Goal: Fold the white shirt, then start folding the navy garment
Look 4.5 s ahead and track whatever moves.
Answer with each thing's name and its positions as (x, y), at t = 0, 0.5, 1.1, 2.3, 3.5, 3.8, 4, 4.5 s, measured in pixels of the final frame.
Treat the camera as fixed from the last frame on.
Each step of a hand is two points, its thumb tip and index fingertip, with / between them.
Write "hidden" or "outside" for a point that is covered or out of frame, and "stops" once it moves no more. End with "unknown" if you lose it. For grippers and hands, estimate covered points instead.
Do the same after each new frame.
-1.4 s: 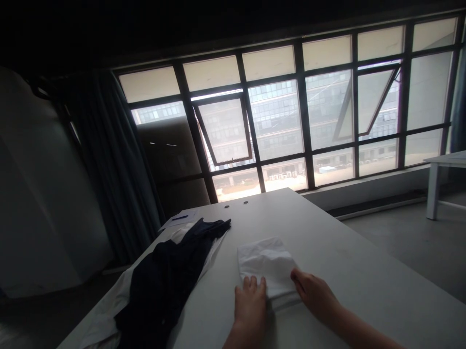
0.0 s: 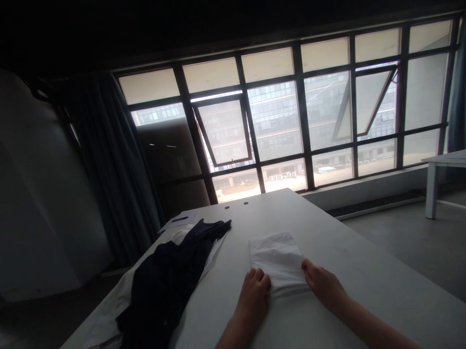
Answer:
folded white shirt: (277, 264) (277, 264) (276, 264) (275, 265) (275, 265) (277, 275) (285, 288) (284, 285)
left hand: (260, 296)/(269, 291) (264, 299)/(275, 275) (261, 298)/(278, 281) (277, 299)/(282, 278) (282, 296)/(275, 271) (286, 299)/(278, 288) (298, 322)/(285, 293) (298, 318)/(283, 274)
right hand: (308, 272)/(304, 270) (308, 272)/(304, 271) (306, 277)/(303, 277) (303, 270)/(301, 270) (291, 290)/(281, 278) (291, 291)/(296, 298) (296, 294)/(299, 305) (290, 304)/(280, 276)

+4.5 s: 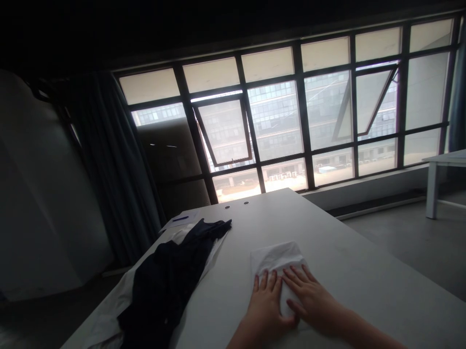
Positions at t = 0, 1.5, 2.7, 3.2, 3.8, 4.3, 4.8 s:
folded white shirt: (284, 284) (290, 296) (290, 296) (290, 296) (288, 296) (288, 295) (291, 283)
left hand: (298, 317)/(283, 274) (285, 304)/(280, 282) (285, 299)/(280, 276) (286, 301)/(279, 275) (274, 288)/(269, 267) (273, 285)/(273, 270) (318, 336)/(299, 283)
right hand: (290, 303)/(280, 276) (300, 271)/(301, 278) (293, 279)/(294, 273) (307, 273)/(301, 257) (290, 287)/(286, 268) (290, 287)/(286, 268) (303, 272)/(294, 263)

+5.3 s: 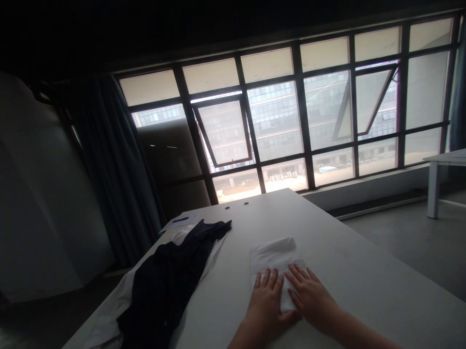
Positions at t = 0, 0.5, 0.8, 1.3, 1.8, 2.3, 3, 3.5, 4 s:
left hand: (300, 312)/(286, 273) (295, 307)/(285, 274) (282, 297)/(283, 277) (284, 298)/(282, 278) unknown

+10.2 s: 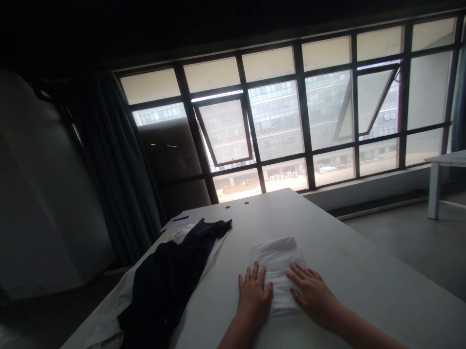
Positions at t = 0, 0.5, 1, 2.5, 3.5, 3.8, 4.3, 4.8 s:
left hand: (269, 285)/(264, 268) (269, 284)/(265, 267) (269, 285)/(265, 267) (289, 303)/(282, 274) stops

